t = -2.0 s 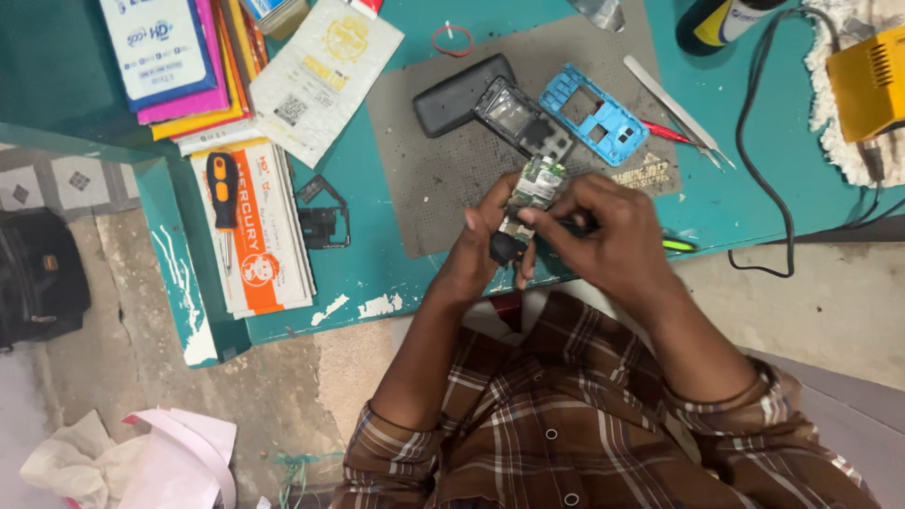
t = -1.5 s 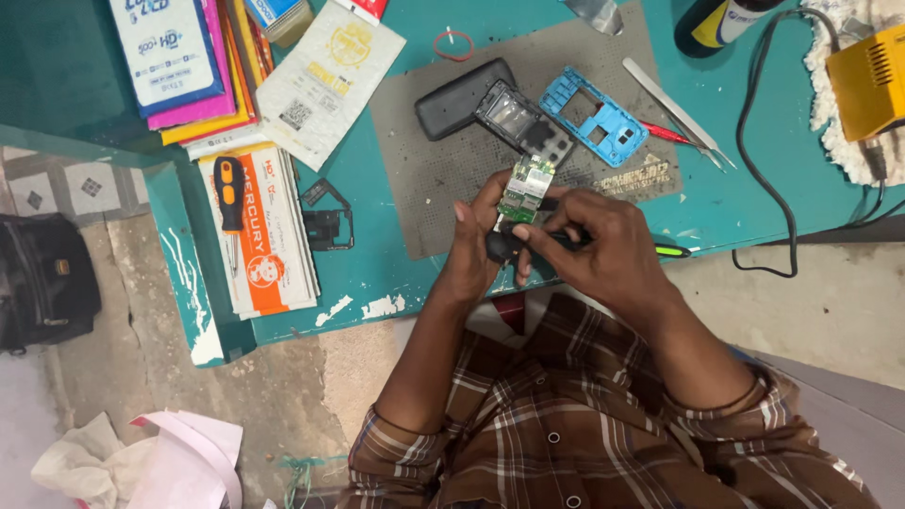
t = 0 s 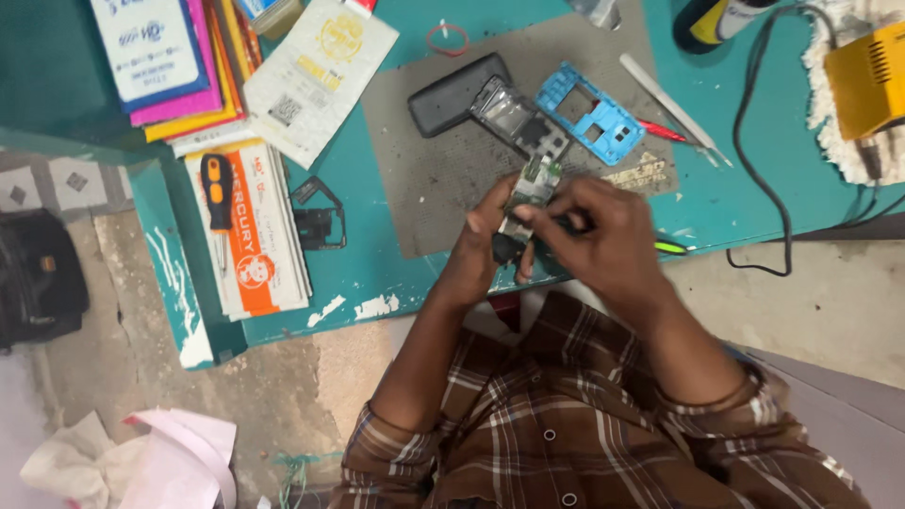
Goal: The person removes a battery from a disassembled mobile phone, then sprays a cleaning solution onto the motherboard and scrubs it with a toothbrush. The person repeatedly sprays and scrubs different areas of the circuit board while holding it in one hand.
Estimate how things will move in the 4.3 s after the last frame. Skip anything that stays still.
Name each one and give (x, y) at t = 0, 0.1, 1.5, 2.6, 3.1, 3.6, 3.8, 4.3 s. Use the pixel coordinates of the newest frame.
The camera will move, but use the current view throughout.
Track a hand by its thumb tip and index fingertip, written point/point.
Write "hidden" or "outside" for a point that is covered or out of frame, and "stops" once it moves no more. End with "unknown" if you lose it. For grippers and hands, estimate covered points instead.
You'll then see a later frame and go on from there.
green and black toothbrush: (663, 246) (660, 244) (689, 228) (721, 236) (699, 218) (687, 219) (687, 227) (690, 217)
left hand: (459, 215)/(537, 174) (472, 200)/(532, 172) (531, 214)/(534, 170) stops
right hand: (527, 216)/(563, 224) (529, 213)/(563, 222) (558, 179)/(597, 199) (575, 177)/(614, 201) (561, 162)/(603, 185) (549, 174)/(590, 194) (547, 191)/(591, 207) (538, 176)/(582, 196)

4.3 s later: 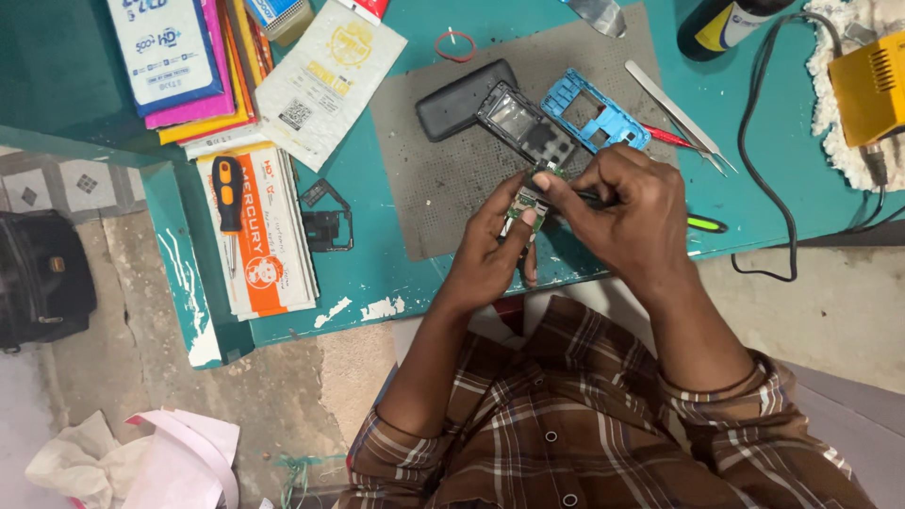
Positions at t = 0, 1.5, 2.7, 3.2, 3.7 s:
green and black toothbrush: (694, 222) (703, 203) (665, 231) (690, 234) (677, 247)
left hand: (535, 217)/(541, 175) (531, 214)/(536, 173) (512, 211)/(530, 167) (461, 197)/(532, 172) (450, 198)/(530, 172)
right hand: (543, 180)/(587, 201) (562, 155)/(597, 174) (524, 195)/(561, 208) (531, 210)/(568, 222) (527, 241)/(560, 246)

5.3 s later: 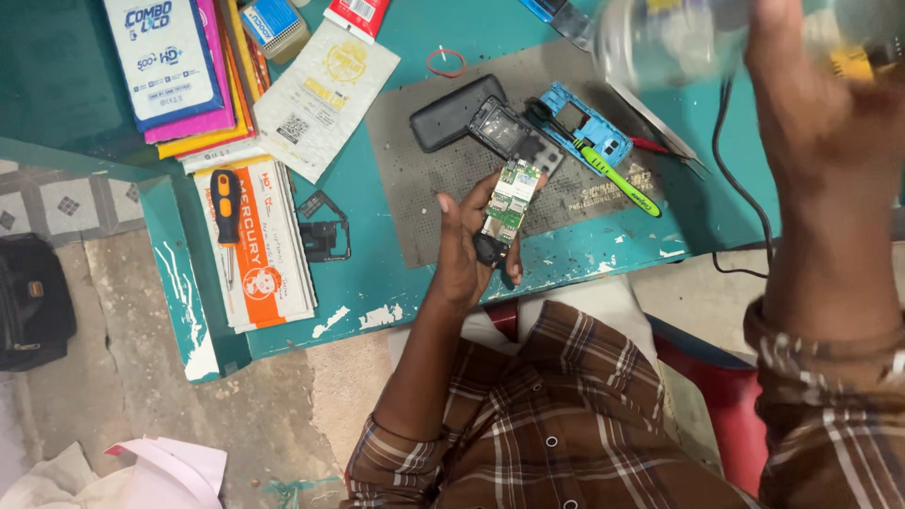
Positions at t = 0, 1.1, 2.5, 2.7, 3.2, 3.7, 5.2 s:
green phone circuit board: (508, 206) (521, 228) (533, 231) (534, 232) (534, 219) (539, 216) (508, 230)
clear spray bottle: hidden (638, 244) (618, 230) (617, 232) (603, 251) (603, 260) (698, 103)
left hand: (437, 195)/(517, 169) (457, 229)/(526, 190) (459, 225)/(542, 193) (462, 221)/(542, 191) (467, 212)/(539, 184) (476, 205)/(546, 180) (440, 220)/(514, 191)

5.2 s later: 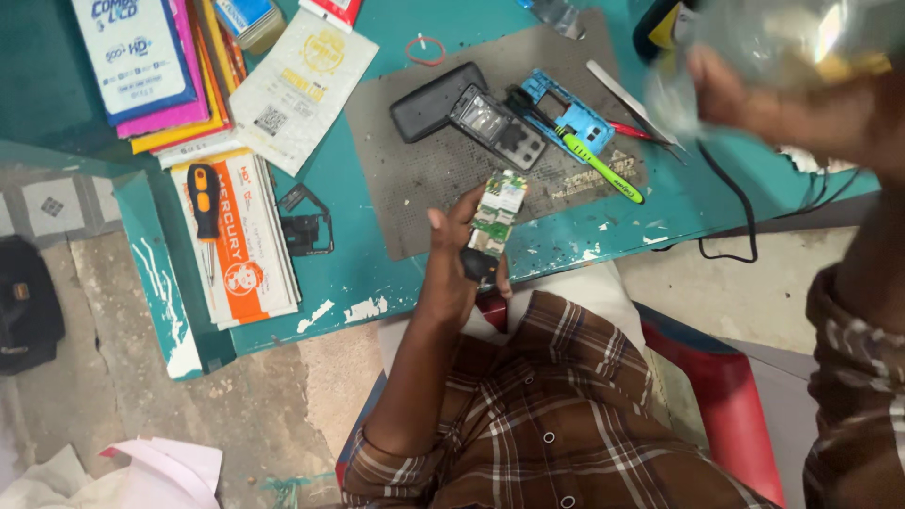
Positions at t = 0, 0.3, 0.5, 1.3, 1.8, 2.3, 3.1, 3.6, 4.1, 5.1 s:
green phone circuit board: (495, 221) (487, 220) (488, 220) (490, 208) (495, 214) (498, 221) (488, 209) (499, 208) (495, 207) (497, 201)
green and black toothbrush: (580, 150) (580, 150) (580, 150) (570, 149) (564, 206) (565, 205) (581, 206) (581, 192) (596, 184) (595, 188)
left hand: (426, 211)/(501, 181) (424, 214)/(492, 184) (424, 214)/(494, 186) (474, 207)/(493, 172) (504, 228)/(501, 187) (508, 233)/(505, 190) (497, 221)/(492, 179) (503, 223)/(497, 179) (499, 223)/(493, 180) (505, 215)/(498, 171)

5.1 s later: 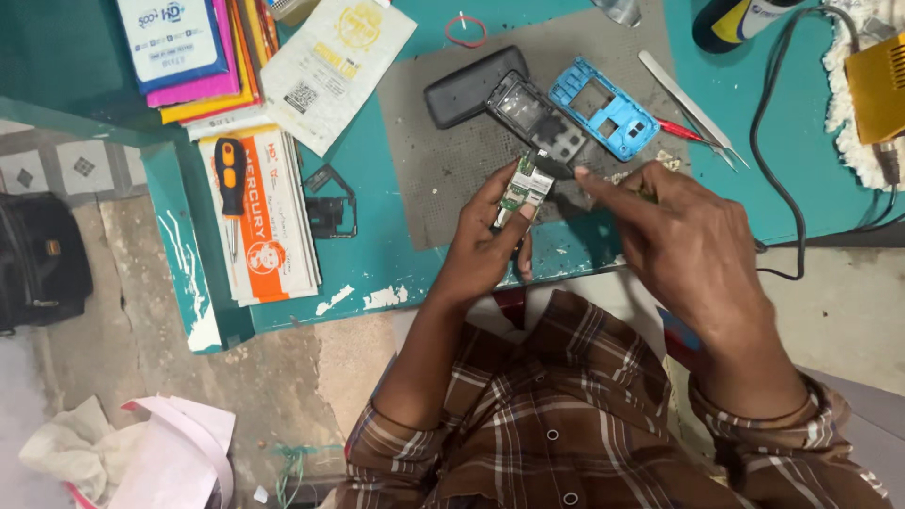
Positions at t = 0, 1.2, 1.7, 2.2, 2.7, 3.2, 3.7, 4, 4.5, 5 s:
green phone circuit board: (525, 192) (517, 195) (525, 199) (533, 198) (545, 186) (541, 172) (542, 174) (541, 172) (538, 171) (531, 171)
green and black toothbrush: (632, 189) (578, 241) (603, 197) (608, 170) (629, 163) (602, 233) (600, 228) (601, 229) (613, 226) (638, 209)
left hand: (532, 208)/(527, 161) (424, 197)/(520, 163) (517, 201)/(528, 179) (529, 232)/(524, 187) (533, 239)/(530, 179) (529, 220)/(527, 172) (531, 223)/(529, 173) (531, 224)/(529, 174) (529, 219)/(525, 170) (524, 219)/(519, 167)
right hand: (611, 213)/(581, 183) (583, 259)/(540, 227) (554, 201)/(564, 165) (555, 186)/(559, 160) (579, 168)/(589, 133) (577, 223)/(586, 234) (576, 215)/(582, 238) (578, 218)/(588, 236) (582, 220)/(590, 240) (604, 201)/(618, 215)

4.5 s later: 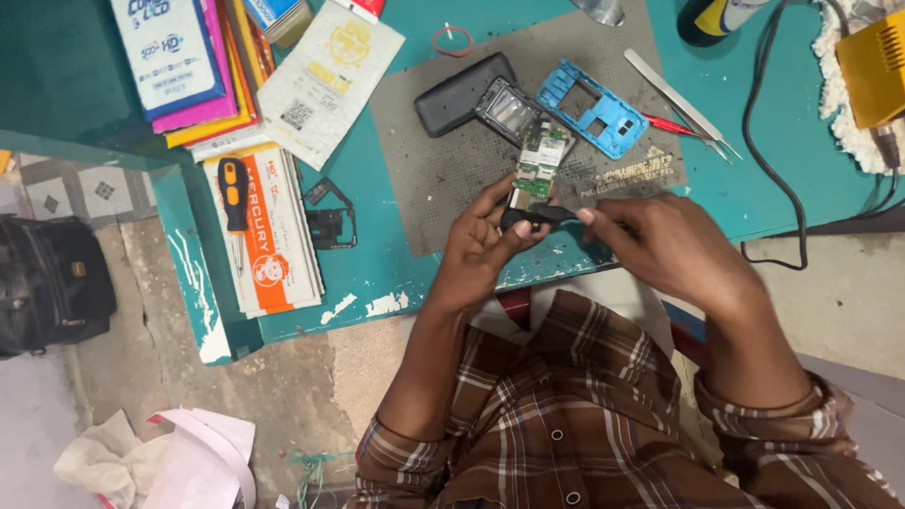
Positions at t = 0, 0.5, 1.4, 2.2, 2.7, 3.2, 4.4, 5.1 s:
green phone circuit board: (536, 173) (529, 172) (530, 185) (534, 197) (545, 212) (535, 212) (529, 206) (529, 200)
green and black toothbrush: (614, 223) (637, 205) (615, 225) (623, 224) (626, 227) (632, 213) (608, 206) (657, 190)
left hand: (529, 220)/(523, 172) (524, 221)/(517, 170) (523, 214)/(526, 193) (534, 210)/(541, 186) (542, 227)/(553, 203) (535, 222)/(546, 197) (529, 218)/(537, 190) (524, 216)/(532, 186)
right hand: (581, 218)/(592, 238) (602, 199)/(618, 212) (568, 215)/(596, 234) (593, 225)/(602, 211) (579, 229)/(591, 221) (595, 211)/(609, 208) (576, 204)/(590, 205) (618, 186)/(630, 184)

